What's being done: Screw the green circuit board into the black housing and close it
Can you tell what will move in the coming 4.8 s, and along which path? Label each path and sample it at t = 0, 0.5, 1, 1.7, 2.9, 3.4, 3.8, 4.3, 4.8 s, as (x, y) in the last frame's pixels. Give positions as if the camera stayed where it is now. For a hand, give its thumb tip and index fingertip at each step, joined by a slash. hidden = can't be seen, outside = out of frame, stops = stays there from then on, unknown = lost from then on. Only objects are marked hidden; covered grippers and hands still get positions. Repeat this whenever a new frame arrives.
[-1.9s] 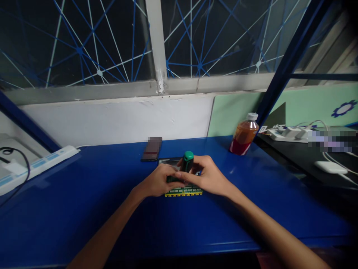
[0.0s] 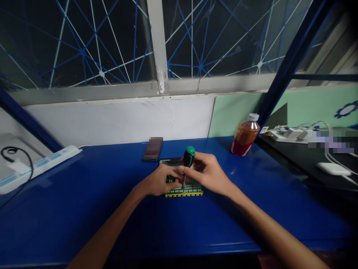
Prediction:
green and black screwdriver: (189, 158) (202, 147) (225, 132) (186, 141) (171, 152) (169, 153) (169, 153) (169, 154) (165, 156)
left hand: (182, 186)/(186, 187) (183, 179)/(187, 179) (211, 171)/(210, 174) (173, 167)/(175, 169) (171, 175)/(169, 180) (170, 174)/(174, 175) stops
right hand: (181, 169)/(186, 169) (194, 153)/(196, 153) (220, 135)/(230, 143) (181, 147)/(186, 151) (165, 159)/(174, 163) (165, 161)/(171, 163) (163, 161)/(171, 159) (163, 164)/(169, 162) (160, 168)/(163, 158)

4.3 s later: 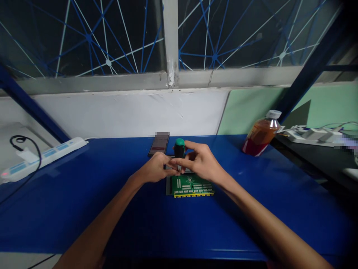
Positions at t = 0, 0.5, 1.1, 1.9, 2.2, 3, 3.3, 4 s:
right hand: (174, 161)/(179, 159) (170, 165)/(173, 155) (174, 165)/(178, 160) (176, 163)/(180, 159) (176, 163)/(180, 159) (176, 162)/(184, 162) stops

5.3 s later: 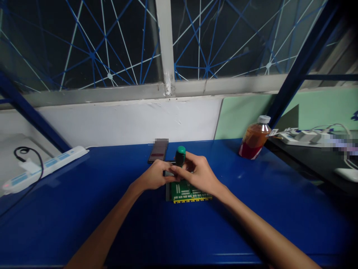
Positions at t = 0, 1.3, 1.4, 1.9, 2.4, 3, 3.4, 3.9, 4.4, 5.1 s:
green and black screwdriver: (180, 158) (181, 156) (181, 156) (183, 157) (183, 156) (186, 155) (187, 154) (207, 141) (229, 158) (225, 162)
left hand: (179, 179)/(180, 179) (178, 179)/(181, 178) (178, 180)/(181, 178) (179, 180)/(181, 179) (179, 180)/(182, 178) (180, 179)/(182, 178) (180, 181)/(182, 177) (178, 174)/(182, 173) (218, 175)/(222, 176) (191, 205)/(192, 183)
right hand: (174, 168)/(181, 169) (176, 166)/(182, 168) (177, 166)/(183, 168) (177, 165)/(178, 160) (177, 165)/(177, 154) (178, 163)/(179, 154) (179, 161)/(180, 153) (198, 146)/(200, 139) (224, 162)/(228, 161) (221, 164)/(224, 158)

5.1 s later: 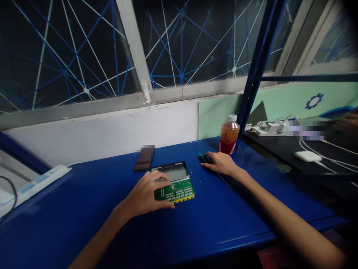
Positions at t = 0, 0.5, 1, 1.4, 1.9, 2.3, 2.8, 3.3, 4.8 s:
green circuit board with yellow ports: (175, 192) (175, 192) (175, 192) (175, 192) (174, 193) (172, 173) (170, 155) (172, 158) (170, 163)
left hand: (174, 207)/(174, 186) (169, 207)/(172, 188) (171, 205)/(173, 187) (157, 214)/(157, 189) (160, 209)/(158, 188) (158, 190)/(153, 171) (158, 168)/(151, 152) (156, 172)/(152, 152) (155, 163)/(154, 178)
right hand: (203, 163)/(206, 157) (203, 163)/(206, 155) (204, 160)/(208, 152) (190, 199)/(191, 180) (190, 203)/(193, 184) (190, 182)/(190, 165) (186, 162)/(187, 144) (187, 166)/(189, 149) (189, 158)/(194, 163)

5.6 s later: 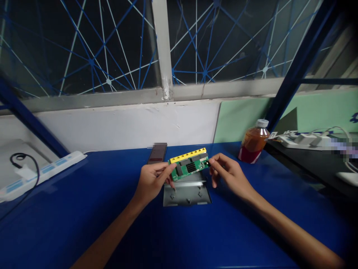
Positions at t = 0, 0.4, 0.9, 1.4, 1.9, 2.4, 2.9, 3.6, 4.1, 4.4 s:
green circuit board with yellow ports: (189, 164) (189, 164) (197, 166) (197, 169) (191, 168) (191, 159) (189, 168) (190, 196) stops
left hand: (175, 166)/(174, 178) (172, 161)/(173, 156) (180, 170)/(179, 170) (180, 168)/(177, 187) (173, 162)/(173, 175) (177, 168)/(174, 155) (181, 181)/(174, 161) (182, 218)/(175, 191) stops
right hand: (211, 161)/(213, 167) (212, 162)/(217, 173) (220, 156)/(225, 172) (215, 159)/(220, 171) (207, 177)/(207, 170) (212, 166)/(212, 156) (207, 170)/(204, 158) (207, 213)/(203, 188) stops

